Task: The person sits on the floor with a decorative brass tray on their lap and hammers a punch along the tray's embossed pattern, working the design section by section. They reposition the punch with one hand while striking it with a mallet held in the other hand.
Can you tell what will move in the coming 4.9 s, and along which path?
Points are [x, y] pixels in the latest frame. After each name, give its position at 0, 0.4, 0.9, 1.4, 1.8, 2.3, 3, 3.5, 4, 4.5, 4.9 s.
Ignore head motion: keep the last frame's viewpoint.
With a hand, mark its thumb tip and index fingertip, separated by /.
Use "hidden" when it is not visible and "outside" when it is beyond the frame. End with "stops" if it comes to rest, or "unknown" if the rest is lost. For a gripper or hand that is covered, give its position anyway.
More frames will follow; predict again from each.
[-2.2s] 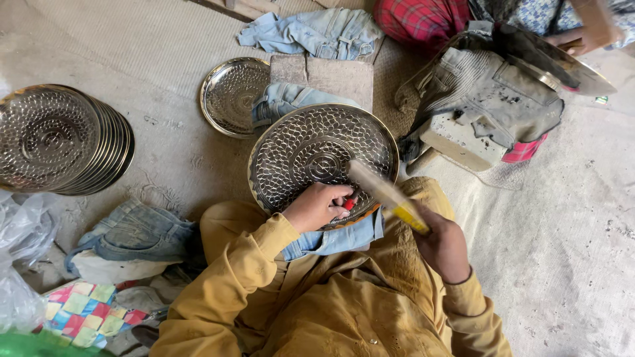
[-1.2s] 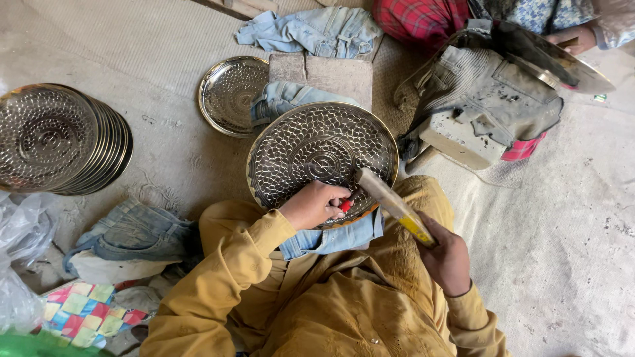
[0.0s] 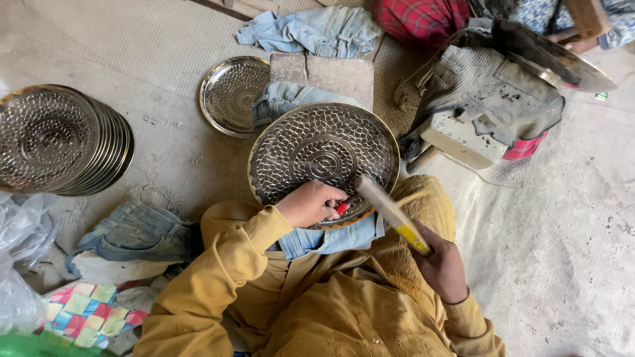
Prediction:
wooden mallet stick with yellow band: [394, 214] [393, 214] [397, 215] [402, 211] [391, 218] [397, 214] [393, 217] [397, 153] [407, 140] [378, 182] [383, 184]
metal punch with red grip: [344, 206] [341, 207] [339, 206] [336, 207] [335, 208] [332, 208] [329, 208] [316, 184] [346, 195] [351, 196] [352, 195]
left hand: [337, 216]/[348, 200] [335, 217]/[343, 203] [331, 217]/[339, 203] [328, 215]/[339, 202] [327, 214]/[338, 204] [324, 218]/[334, 204] [320, 218]/[330, 205] [317, 197]/[317, 181] [348, 208]/[350, 191] [349, 208]/[353, 185] [350, 211]/[353, 187]
right hand: [406, 247]/[407, 226] [404, 247]/[411, 222] [404, 249]/[409, 224] [402, 247]/[409, 224] [399, 252]/[403, 226] [397, 251]/[406, 225] [393, 251]/[400, 227] [378, 184]/[395, 178] [388, 178]/[405, 163] [402, 203]/[402, 191] [410, 211]/[408, 194]

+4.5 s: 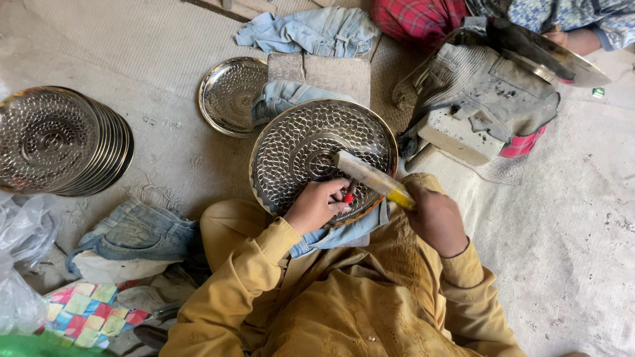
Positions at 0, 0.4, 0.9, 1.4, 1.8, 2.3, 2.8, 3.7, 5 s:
wooden mallet stick with yellow band: [377, 180] [382, 183] [387, 177] [378, 185] [378, 184] [380, 187] [391, 182] [390, 194] [390, 202]
metal punch with red grip: [350, 194] [351, 194] [350, 194] [349, 197] [347, 199] [347, 199] [345, 200] [341, 202] [336, 202]
left hand: [348, 206]/[352, 184] [349, 209]/[352, 186] [347, 208]/[353, 188] [346, 209]/[351, 189] [344, 210]/[351, 189] [341, 210]/[348, 191] [337, 209]/[347, 194] [333, 209]/[343, 197] [328, 212]/[338, 201]
right hand: [401, 201]/[401, 189] [409, 208]/[407, 191] [406, 205]/[409, 193] [403, 210]/[400, 195] [399, 211]/[401, 200] [393, 215]/[395, 205] [397, 211]/[403, 203] [397, 224]/[399, 213] [397, 235]/[399, 227]

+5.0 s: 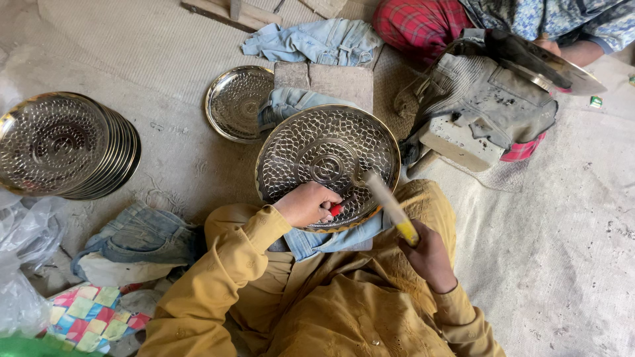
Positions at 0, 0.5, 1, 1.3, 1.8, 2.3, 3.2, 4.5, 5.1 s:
wooden mallet stick with yellow band: [392, 208] [382, 216] [404, 163] [403, 121] [387, 165] [387, 185] [393, 181] [388, 197] [391, 196]
metal punch with red grip: [338, 208] [335, 210] [321, 178] [334, 189] [356, 198] [357, 198] [357, 200] [354, 208] [351, 210]
left hand: [331, 218]/[341, 207] [325, 218]/[338, 205] [319, 189]/[321, 173] [340, 201]/[337, 184] [355, 210]/[357, 187] [356, 213]/[359, 188] [356, 214]/[361, 199] [349, 218]/[358, 200] [347, 219]/[357, 202]
right hand: [399, 241]/[401, 234] [394, 246]/[395, 232] [383, 193]/[394, 186] [390, 145]/[407, 145] [393, 194]/[402, 182] [419, 205]/[414, 189] [411, 209]/[413, 193] [406, 224]/[410, 210] [404, 224]/[408, 216]

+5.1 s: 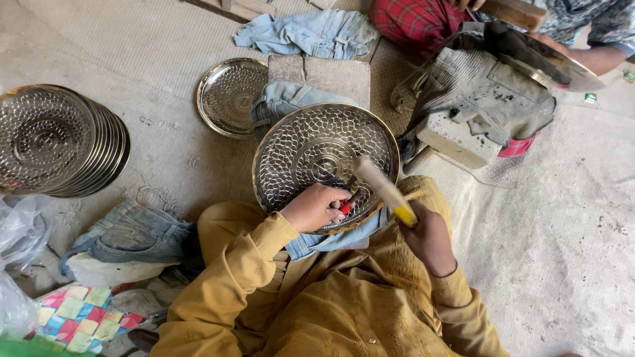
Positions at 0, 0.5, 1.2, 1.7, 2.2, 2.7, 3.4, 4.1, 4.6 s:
wooden mallet stick with yellow band: [387, 192] [380, 200] [392, 200] [399, 197] [385, 208] [393, 203] [404, 189] [397, 131] [380, 180]
metal punch with red grip: [347, 206] [346, 207] [342, 207] [339, 207] [338, 207] [337, 207] [331, 194] [352, 194] [356, 196]
left hand: [342, 216]/[353, 199] [338, 215]/[349, 206] [334, 214]/[346, 202] [332, 217]/[340, 203] [331, 217]/[338, 206] [329, 219]/[338, 205] [327, 206]/[330, 195] [354, 210]/[354, 191] [357, 209]/[357, 186]
right hand: [400, 220]/[403, 212] [395, 230]/[395, 217] [396, 232]/[396, 218] [400, 231]/[404, 216] [398, 238]/[399, 228] [396, 242]/[397, 230] [394, 220]/[397, 209] [385, 154]/[403, 153] [410, 199]/[409, 188]

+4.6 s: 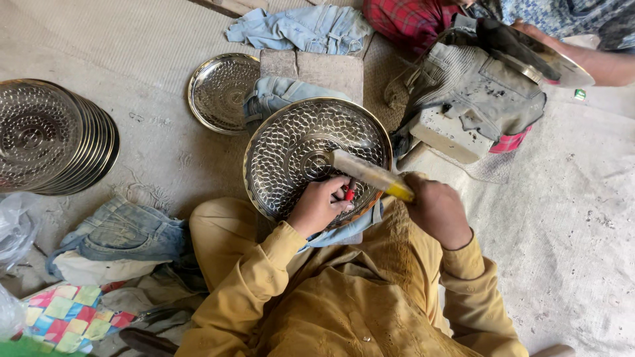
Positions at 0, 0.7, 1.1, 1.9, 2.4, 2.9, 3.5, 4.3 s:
wooden mallet stick with yellow band: [374, 176] [391, 161] [390, 161] [387, 167] [379, 177] [370, 186] [374, 187] [388, 186]
metal punch with red grip: [350, 192] [351, 194] [350, 194] [349, 197] [347, 200] [345, 200] stops
left hand: [351, 205]/[351, 182] [350, 208]/[353, 185] [349, 210]/[352, 188] [346, 212]/[350, 192] [343, 212]/[350, 196] [340, 214]/[346, 193] [337, 213]/[345, 196] [335, 215]/[345, 198]
right hand: [403, 195]/[403, 183] [409, 190]/[414, 181] [403, 191]/[408, 181] [397, 200]/[400, 185] [395, 203]/[397, 187] [392, 213]/[390, 194] [390, 213]/[391, 201] [393, 215]/[396, 207]

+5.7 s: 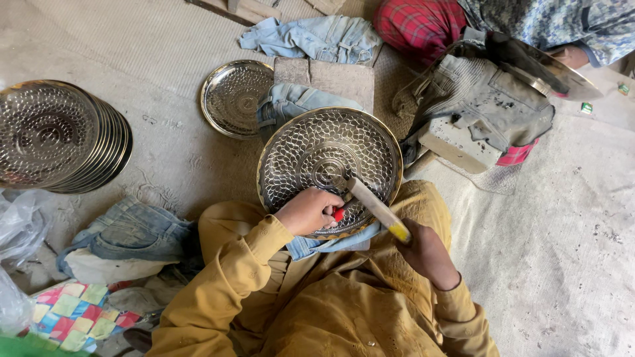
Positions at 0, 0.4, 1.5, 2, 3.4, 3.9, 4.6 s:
wooden mallet stick with yellow band: [380, 209] [384, 210] [383, 218] [396, 204] [379, 164] [384, 187] [393, 178]
metal punch with red grip: [341, 211] [340, 212] [336, 211] [333, 210] [356, 200] stops
left hand: [335, 223]/[342, 210] [332, 220]/[339, 213] [330, 223]/[332, 215] [327, 225]/[332, 212] [356, 214]/[356, 187] [359, 213]/[358, 189] [359, 215]/[361, 198]
right hand: [393, 243]/[392, 231] [395, 242]/[396, 232] [398, 251]/[397, 239] [398, 238]/[400, 230] [384, 193]/[394, 182] [419, 206]/[414, 195] [410, 204]/[412, 193]

